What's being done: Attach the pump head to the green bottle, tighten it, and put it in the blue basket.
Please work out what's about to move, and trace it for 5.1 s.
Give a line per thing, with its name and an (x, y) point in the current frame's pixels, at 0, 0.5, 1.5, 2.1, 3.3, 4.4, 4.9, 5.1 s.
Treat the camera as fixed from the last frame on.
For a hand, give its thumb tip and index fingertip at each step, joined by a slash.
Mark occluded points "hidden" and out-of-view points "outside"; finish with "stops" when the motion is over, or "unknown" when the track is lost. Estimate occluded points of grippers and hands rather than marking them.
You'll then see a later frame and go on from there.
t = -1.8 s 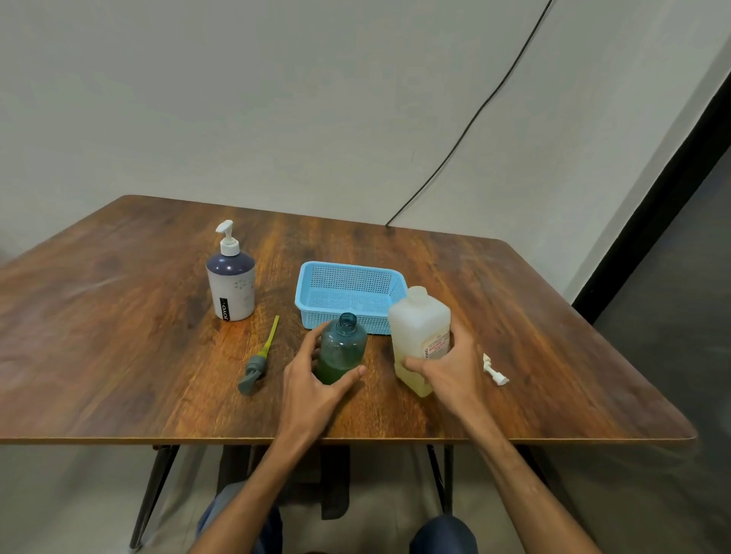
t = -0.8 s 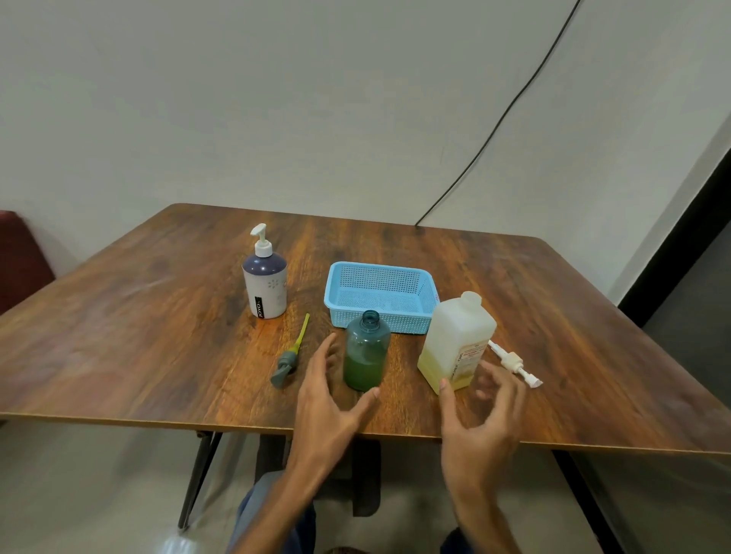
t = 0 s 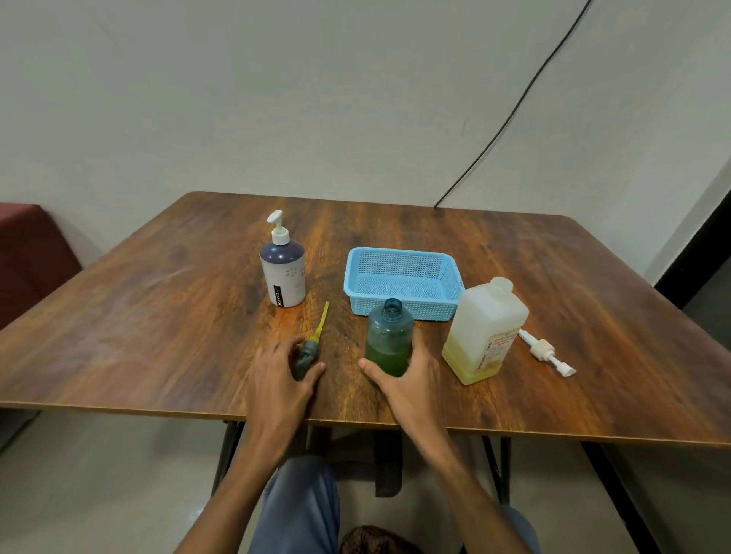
dark green pump head with yellow tube: (308, 350) (290, 305) (355, 242) (390, 260) (393, 294) stops
left hand: (323, 365)/(303, 336) (300, 310)/(285, 295) (366, 252)/(358, 232) (406, 263)/(392, 247) (406, 304)/(390, 288) (398, 299)/(394, 275) (394, 308)/(401, 284) (407, 306)/(401, 278)

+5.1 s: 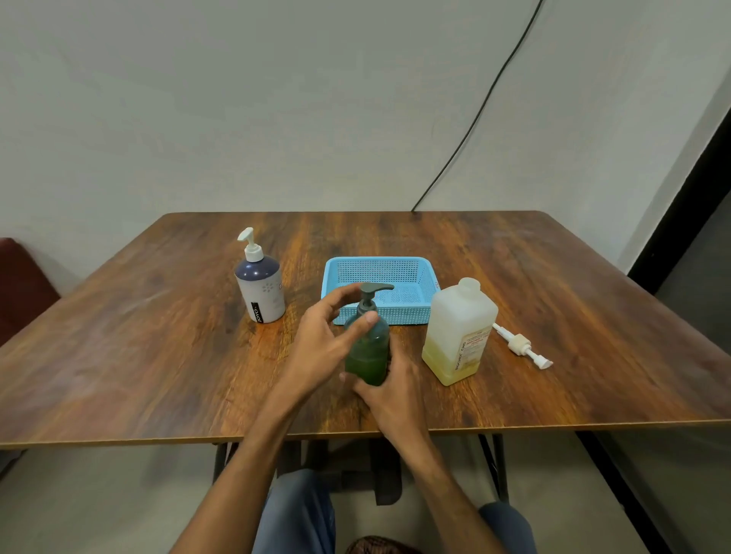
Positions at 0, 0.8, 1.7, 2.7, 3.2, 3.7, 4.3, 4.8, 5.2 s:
green bottle: (368, 348) (368, 348) (371, 349) (370, 349) (371, 349) (370, 349) (370, 348) (371, 349) (359, 285)
dark green pump head with yellow tube: (367, 305) (366, 306) (370, 309) (369, 308) (371, 307) (370, 307) (369, 306) (371, 308) (355, 239)
left hand: (374, 314)/(369, 287) (373, 312)/(362, 295) (382, 321)/(368, 299) (377, 317)/(364, 287) (377, 317)/(373, 293) (380, 318)/(373, 300) (377, 316)/(371, 298) (392, 362)/(361, 315) (378, 294)/(352, 258)
right hand: (337, 374)/(375, 327) (338, 374)/(374, 328) (343, 375)/(378, 327) (344, 374)/(377, 327) (342, 374)/(377, 328) (342, 373)/(375, 329) (345, 374)/(375, 331) (352, 379)/(379, 332) (342, 383)/(385, 328)

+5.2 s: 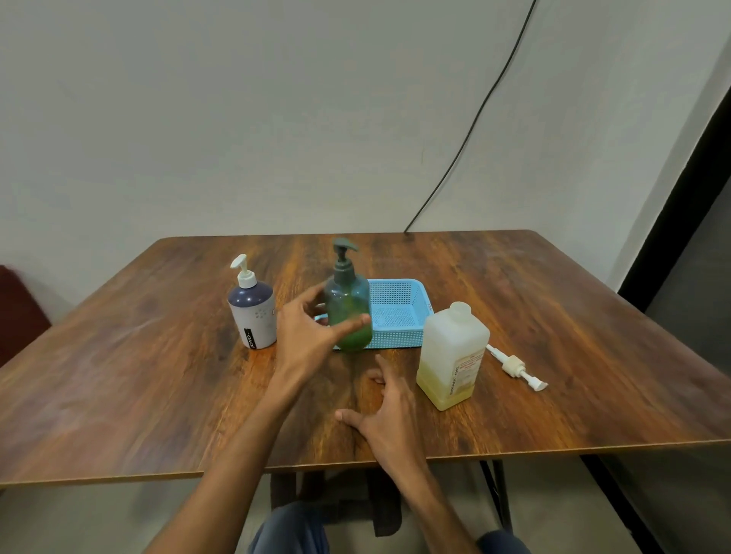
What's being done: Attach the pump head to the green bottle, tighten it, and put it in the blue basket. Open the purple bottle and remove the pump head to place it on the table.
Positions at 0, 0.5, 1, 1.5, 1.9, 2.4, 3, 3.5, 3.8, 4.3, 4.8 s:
green bottle: (348, 311) (352, 292) (352, 301) (350, 301) (338, 298) stops
purple bottle with white label: (254, 315) (254, 315) (254, 315) (254, 315) (254, 315) (253, 313) (273, 312) (351, 368) (356, 368) stops
white pump head with thin tube: (246, 276) (246, 276) (246, 276) (246, 276) (246, 276) (246, 276) (265, 265) (349, 325) (354, 330) stops
left hand: (368, 319)/(341, 283) (366, 300)/(343, 277) (364, 314)/(348, 284) (360, 314)/(346, 272) (264, 309)/(250, 298) (280, 313)/(234, 287) (296, 315)/(256, 276) (373, 382)/(341, 330) (380, 382)/(347, 323) (356, 333)/(360, 311) (374, 337)/(352, 318)
right hand: (334, 410)/(376, 352) (336, 403)/(379, 347) (335, 404)/(376, 347) (335, 404)/(376, 348) (333, 399)/(371, 347) (336, 396)/(369, 349) (336, 394)/(364, 349) (326, 402)/(369, 344) (340, 396)/(367, 348) stops

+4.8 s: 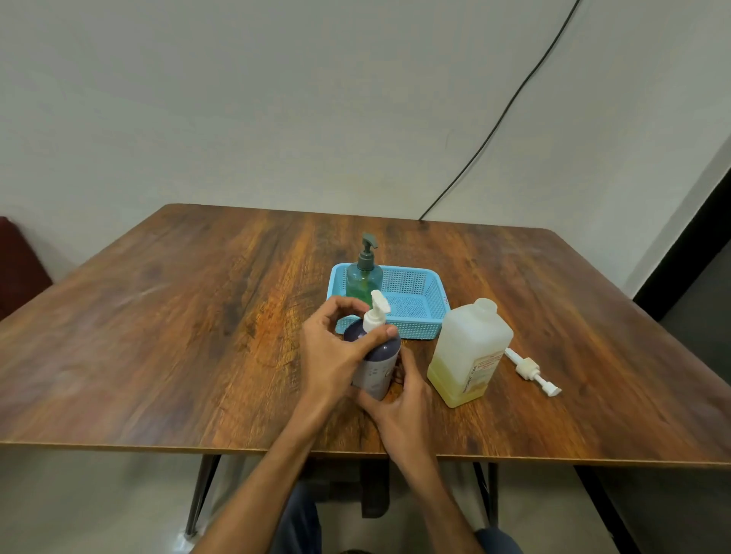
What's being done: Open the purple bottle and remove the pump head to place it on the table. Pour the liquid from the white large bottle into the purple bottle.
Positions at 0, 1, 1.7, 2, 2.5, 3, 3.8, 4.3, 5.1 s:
large translucent white bottle: (469, 353) (469, 353) (469, 353) (469, 353) (469, 353) (469, 353) (469, 353) (466, 352) (460, 328)
white pump head with thin tube: (375, 319) (371, 318) (371, 318) (367, 291) (283, 260) (289, 352) (283, 362) stops
left hand: (393, 329)/(371, 307) (390, 329)/(374, 297) (375, 325)/(377, 301) (376, 300)/(367, 281) (296, 267)/(271, 247) (301, 358)/(297, 344) (390, 379)/(340, 315) (412, 377)/(363, 322) (410, 381)/(365, 322)
right hand: (348, 386)/(388, 334) (342, 389)/(385, 338) (344, 390)/(384, 337) (339, 385)/(384, 336) (341, 388)/(383, 341) (340, 388)/(387, 340) (365, 406)/(402, 361) (440, 370)/(508, 338) (452, 362)/(472, 310)

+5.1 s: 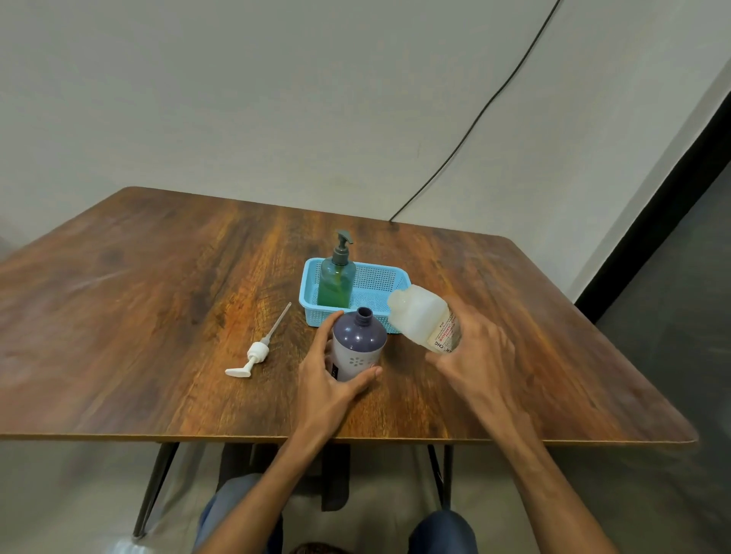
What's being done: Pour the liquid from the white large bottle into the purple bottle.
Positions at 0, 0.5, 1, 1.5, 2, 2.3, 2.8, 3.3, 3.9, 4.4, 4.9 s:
large translucent white bottle: (429, 321) (420, 312) stops
right hand: (421, 352)/(441, 304) (423, 342)/(432, 287) (424, 342)/(428, 283) (422, 337)/(425, 276) (426, 335)/(425, 276) (427, 334)/(425, 273) (428, 334)/(425, 273) (432, 334)/(426, 273) stops

